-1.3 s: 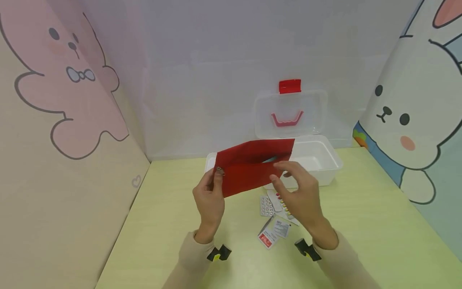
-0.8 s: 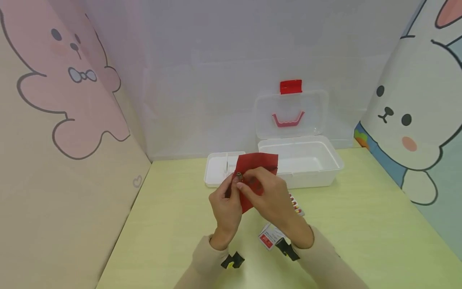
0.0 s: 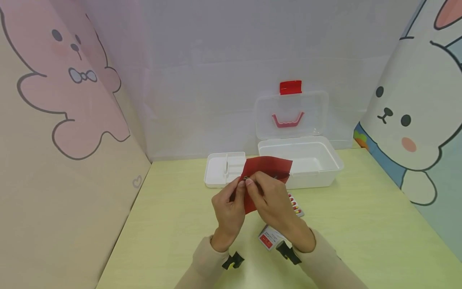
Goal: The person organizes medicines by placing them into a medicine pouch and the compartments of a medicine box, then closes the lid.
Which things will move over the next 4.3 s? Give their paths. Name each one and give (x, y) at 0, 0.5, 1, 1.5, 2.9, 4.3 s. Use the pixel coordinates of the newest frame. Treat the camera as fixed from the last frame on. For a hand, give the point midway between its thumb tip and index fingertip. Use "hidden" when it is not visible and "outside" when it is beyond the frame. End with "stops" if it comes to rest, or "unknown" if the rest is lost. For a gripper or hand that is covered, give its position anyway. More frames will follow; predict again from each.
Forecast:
red zipper pouch: (264, 170) (268, 172) (256, 182) (255, 183) (248, 183) (260, 167)
left hand: (244, 181) (245, 184) (236, 181) (227, 178) (201, 173) (214, 163)
right hand: (248, 186) (253, 188) (266, 186) (273, 185) (303, 178) (302, 166)

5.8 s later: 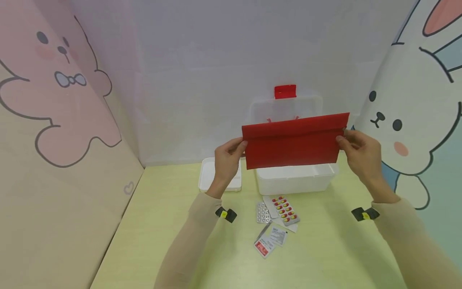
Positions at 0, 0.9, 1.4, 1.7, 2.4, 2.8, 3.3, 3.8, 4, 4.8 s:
red zipper pouch: (293, 142) (297, 143) (296, 153) (296, 158) (296, 165) (296, 167) (296, 165) (294, 164) (293, 163) (289, 167)
left hand: (246, 141) (259, 142) (260, 151) (260, 156) (263, 162) (265, 163) (265, 161) (263, 157) (260, 156) (257, 155)
right hand: (337, 136) (336, 136) (333, 146) (332, 151) (331, 156) (329, 156) (328, 155) (326, 152) stops

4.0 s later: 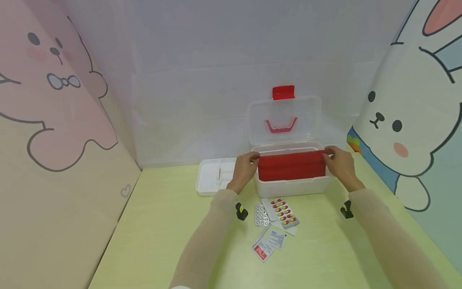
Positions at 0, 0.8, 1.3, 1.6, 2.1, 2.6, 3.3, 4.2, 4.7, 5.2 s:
white compartment tray: (217, 176) (217, 176) (217, 176) (217, 176) (217, 176) (217, 176) (217, 176) (214, 188) (212, 195) (210, 199)
left hand: (259, 157) (255, 157) (245, 155) (231, 154) (206, 160) (196, 173) (195, 184) (196, 188) (195, 189) (192, 192)
right hand: (325, 152) (324, 152) (313, 148) (296, 147) (262, 157) (233, 183) (240, 191) stops

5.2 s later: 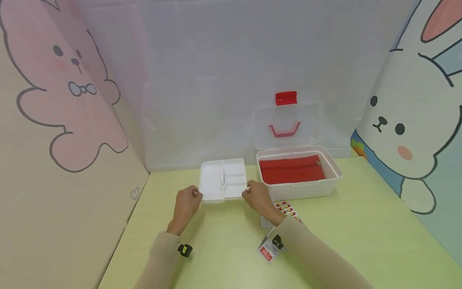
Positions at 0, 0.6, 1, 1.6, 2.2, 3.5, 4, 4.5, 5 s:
white compartment tray: (223, 180) (224, 191) (225, 205) (226, 222) (226, 227) (229, 234) (232, 229) (231, 225) (231, 225)
left hand: (199, 193) (196, 208) (197, 224) (198, 243) (196, 245) (204, 216) (200, 213) (205, 229) (208, 232)
right hand: (246, 190) (249, 199) (251, 213) (252, 237) (250, 240) (253, 227) (257, 229) stops

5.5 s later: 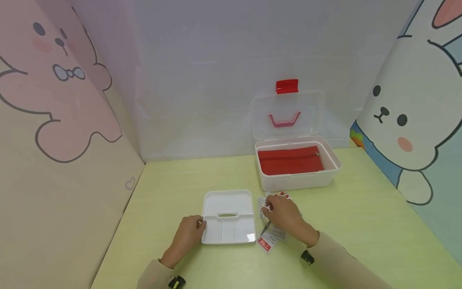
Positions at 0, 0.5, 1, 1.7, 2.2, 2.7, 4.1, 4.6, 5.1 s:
red and yellow capsule blister pack: (284, 195) (284, 195) (285, 202) (286, 203) (289, 204) (291, 204) (231, 192) (225, 200) (224, 206)
right hand: (265, 210) (284, 203) (288, 209) (291, 211) (292, 207) (294, 201) (231, 188) (224, 195) (223, 200)

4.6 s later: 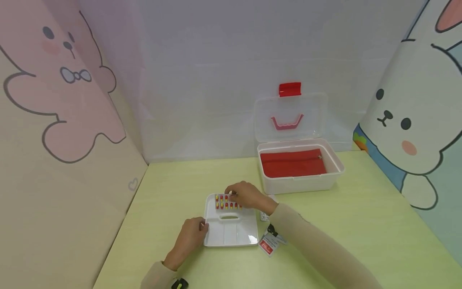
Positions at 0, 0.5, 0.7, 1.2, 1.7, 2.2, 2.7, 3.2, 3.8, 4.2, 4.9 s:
right hand: (227, 197) (226, 202) (227, 201) (232, 197) (244, 191) (267, 196) (281, 208) (288, 218) (290, 222) (292, 224) (292, 218)

